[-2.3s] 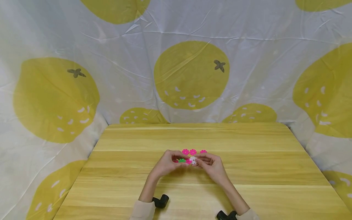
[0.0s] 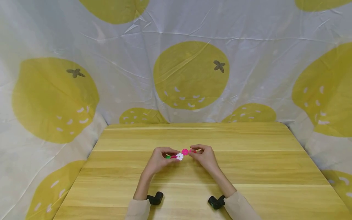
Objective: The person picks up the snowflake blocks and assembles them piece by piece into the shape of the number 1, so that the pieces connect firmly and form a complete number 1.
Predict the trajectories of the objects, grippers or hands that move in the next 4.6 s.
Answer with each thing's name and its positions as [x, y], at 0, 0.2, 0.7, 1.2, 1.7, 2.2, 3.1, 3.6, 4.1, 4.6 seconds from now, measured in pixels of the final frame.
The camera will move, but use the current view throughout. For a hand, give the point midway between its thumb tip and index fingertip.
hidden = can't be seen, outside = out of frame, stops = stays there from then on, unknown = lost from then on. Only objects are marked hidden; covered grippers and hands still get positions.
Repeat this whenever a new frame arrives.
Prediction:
multicolored snowflake block chain: [172, 157] [172, 157] [171, 156] [170, 156] [172, 157] [175, 159] [178, 161] stops
pink snowflake block: [185, 152] [185, 152] [185, 152] [186, 153] [188, 154] [192, 157] [191, 160] [188, 162] stops
left hand: [176, 157] [176, 157] [175, 157] [174, 157] [175, 157] [179, 160] [181, 163] stops
right hand: [186, 151] [184, 151] [180, 152] [181, 154] [183, 154] [188, 157] [188, 160] [187, 162] stops

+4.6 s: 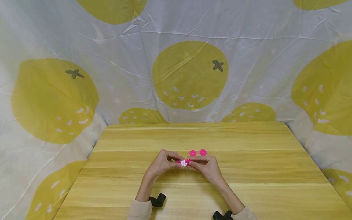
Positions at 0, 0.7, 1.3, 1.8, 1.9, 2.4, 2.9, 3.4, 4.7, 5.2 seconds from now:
multicolored snowflake block chain: [178, 162] [177, 160] [177, 159] [174, 158] [173, 158] [171, 157] [171, 157] [171, 157] [174, 159] [175, 159]
right hand: [186, 162] [187, 159] [187, 159] [191, 156] [194, 155] [191, 153] [188, 154] [188, 156] stops

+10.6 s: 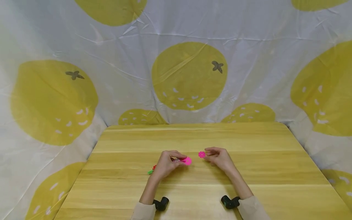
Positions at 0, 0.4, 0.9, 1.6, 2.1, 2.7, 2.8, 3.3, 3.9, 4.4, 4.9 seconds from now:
multicolored snowflake block chain: [175, 159] [175, 160] [175, 160] [175, 160] [175, 159] [174, 160] [174, 160] [175, 160] [175, 161] [177, 169] [179, 168]
pink snowflake block: [202, 155] [202, 155] [202, 156] [198, 158] [195, 160] [193, 159] [193, 159] [192, 160] [192, 160] [195, 157] [196, 152]
right hand: [201, 155] [198, 155] [198, 157] [195, 158] [192, 159] [191, 160] [190, 160] [190, 161] [189, 161] [193, 157] [194, 151]

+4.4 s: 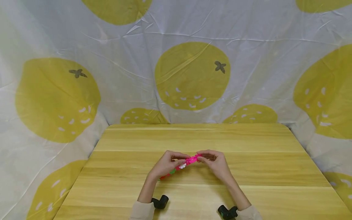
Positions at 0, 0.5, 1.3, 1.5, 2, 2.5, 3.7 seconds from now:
multicolored snowflake block chain: [178, 168] [181, 167] [184, 166] [186, 165] [188, 165] [191, 165] [194, 167]
pink snowflake block: [188, 162] [189, 159] [191, 155] [191, 154] [192, 153] stops
pink snowflake block: [192, 159] [194, 156] [193, 151] [194, 149] [194, 147] [195, 148] [196, 150]
pink snowflake block: [197, 156] [198, 151] [197, 145] [197, 144] [196, 142] [196, 143] [196, 145]
left hand: [185, 160] [185, 157] [186, 155] [186, 155] [186, 155] [188, 154] [190, 159]
right hand: [194, 157] [196, 151] [187, 157] [188, 156] [190, 154] stops

